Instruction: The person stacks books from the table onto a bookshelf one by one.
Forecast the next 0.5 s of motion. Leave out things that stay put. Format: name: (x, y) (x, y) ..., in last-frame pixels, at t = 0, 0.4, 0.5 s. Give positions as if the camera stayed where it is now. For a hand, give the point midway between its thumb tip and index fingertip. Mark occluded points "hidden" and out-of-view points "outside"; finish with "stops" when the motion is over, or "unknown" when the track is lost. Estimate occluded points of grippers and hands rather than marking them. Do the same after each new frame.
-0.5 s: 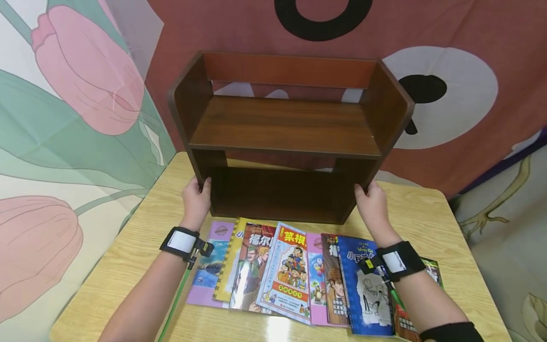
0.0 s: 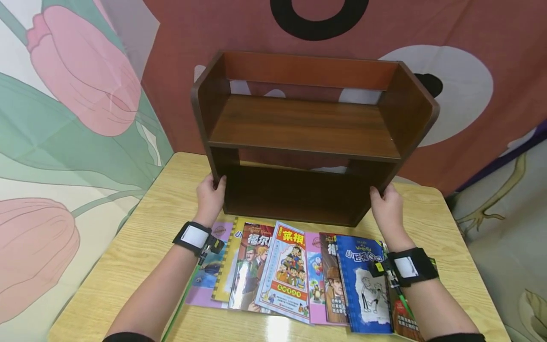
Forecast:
dark wooden two-tier bookshelf: (305, 138) (321, 138) (325, 138)
left hand: (226, 176) (240, 175) (242, 174)
right hand: (378, 185) (392, 188) (395, 189)

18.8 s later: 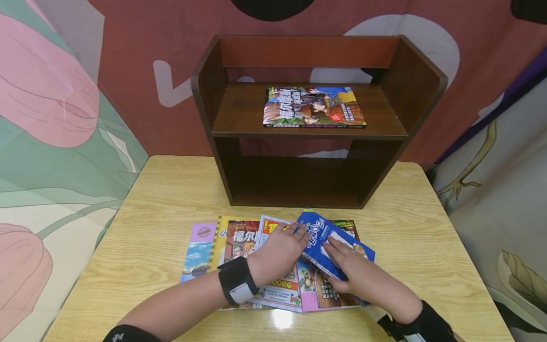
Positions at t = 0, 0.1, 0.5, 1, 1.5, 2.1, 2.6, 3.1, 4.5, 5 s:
blue Diary of a Wimpy Kid book: (335, 251) (332, 248) (324, 244) (318, 242) (314, 238) (312, 236) (310, 235) (304, 221) (299, 189) (298, 189)
left hand: (308, 247) (307, 246) (302, 248) (297, 252) (296, 248) (297, 247) (293, 246) (290, 227) (288, 199) (289, 202)
right hand: (327, 263) (327, 262) (331, 260) (337, 255) (336, 251) (333, 250) (336, 248) (332, 229) (321, 199) (318, 201)

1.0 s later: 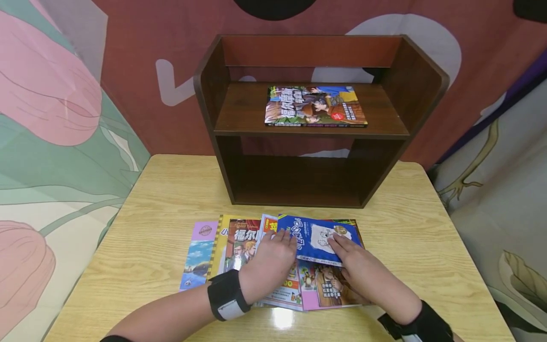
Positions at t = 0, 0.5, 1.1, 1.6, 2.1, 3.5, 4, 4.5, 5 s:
blue Diary of a Wimpy Kid book: (319, 241) (315, 237) (313, 235) (311, 234) (305, 220) (300, 188) stops
left hand: (298, 251) (297, 246) (298, 246) (294, 244) (291, 226) (289, 198) (290, 201) (290, 201) (289, 196)
right hand: (338, 254) (337, 250) (334, 249) (336, 248) (333, 228) (323, 198) (319, 200) stops

